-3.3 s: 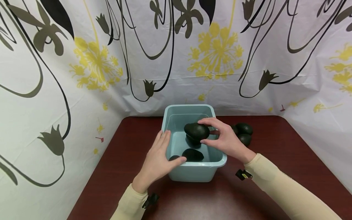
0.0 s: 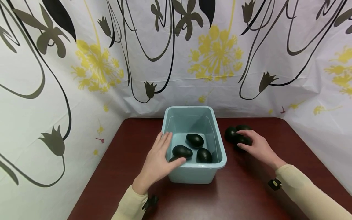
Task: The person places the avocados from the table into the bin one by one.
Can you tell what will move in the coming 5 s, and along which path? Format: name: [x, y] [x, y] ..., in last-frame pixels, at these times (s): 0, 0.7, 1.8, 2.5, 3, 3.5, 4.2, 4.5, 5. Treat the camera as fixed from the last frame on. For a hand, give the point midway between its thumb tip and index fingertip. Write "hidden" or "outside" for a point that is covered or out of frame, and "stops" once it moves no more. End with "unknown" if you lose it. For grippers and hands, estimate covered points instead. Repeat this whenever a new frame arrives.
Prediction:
right hand: [240, 138] [243, 144] [243, 145] [244, 146] [242, 146] [242, 145] [242, 143] stops

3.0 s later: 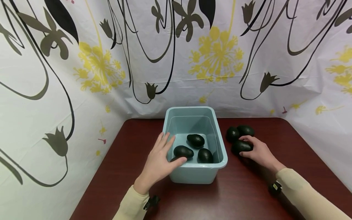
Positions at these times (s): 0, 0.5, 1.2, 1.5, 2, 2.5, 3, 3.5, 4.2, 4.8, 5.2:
dark green avocado: [241, 147] [243, 146] [243, 144] [243, 143] [241, 141] [240, 139] [239, 137] [239, 135] [238, 134] [235, 132] [232, 131]
right hand: [243, 146] [243, 145] [243, 143] [243, 142] [243, 140] [243, 139] [243, 137] [242, 136] [241, 134] [237, 133] [234, 131]

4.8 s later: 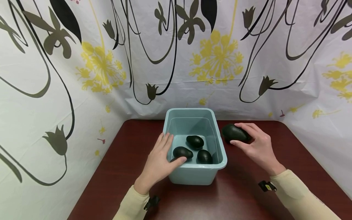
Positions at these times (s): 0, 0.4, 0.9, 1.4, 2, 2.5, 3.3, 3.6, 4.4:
dark green avocado: [235, 133] [233, 132] [225, 132] [219, 131] [214, 132] [209, 133] [188, 143] stops
right hand: [236, 134] [234, 132] [226, 132] [220, 132] [214, 133] [210, 136] [212, 136] [213, 134] [220, 135]

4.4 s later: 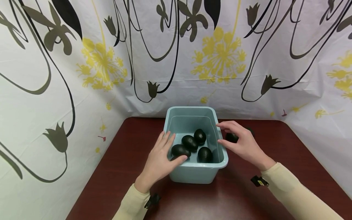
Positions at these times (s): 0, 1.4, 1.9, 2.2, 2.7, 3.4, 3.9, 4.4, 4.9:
right hand: [221, 134] [238, 129] [245, 124] [247, 123] [249, 125] [252, 129] [250, 131] stops

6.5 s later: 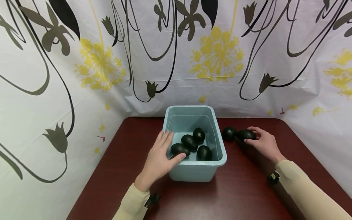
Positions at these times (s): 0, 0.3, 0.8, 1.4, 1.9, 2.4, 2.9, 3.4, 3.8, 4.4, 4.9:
dark green avocado: [246, 136] [245, 136] [243, 134] [240, 130] [238, 127] [236, 124] [232, 121] [224, 120] [219, 121] [214, 122] [210, 122]
right hand: [250, 135] [249, 134] [247, 133] [246, 130] [244, 127] [242, 124] [238, 123] [231, 122] [226, 122] [220, 122] [216, 124]

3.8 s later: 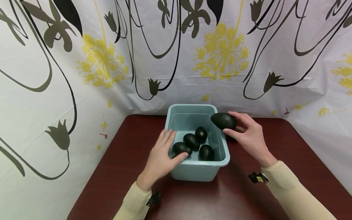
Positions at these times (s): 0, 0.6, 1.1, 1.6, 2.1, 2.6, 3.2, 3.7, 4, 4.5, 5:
dark green avocado: [224, 121] [218, 122] [214, 122] [209, 122] [203, 133] stops
right hand: [230, 122] [224, 122] [220, 123] [213, 123] [210, 121] [209, 120] [214, 117] [222, 115] [226, 116] [231, 119] [234, 126]

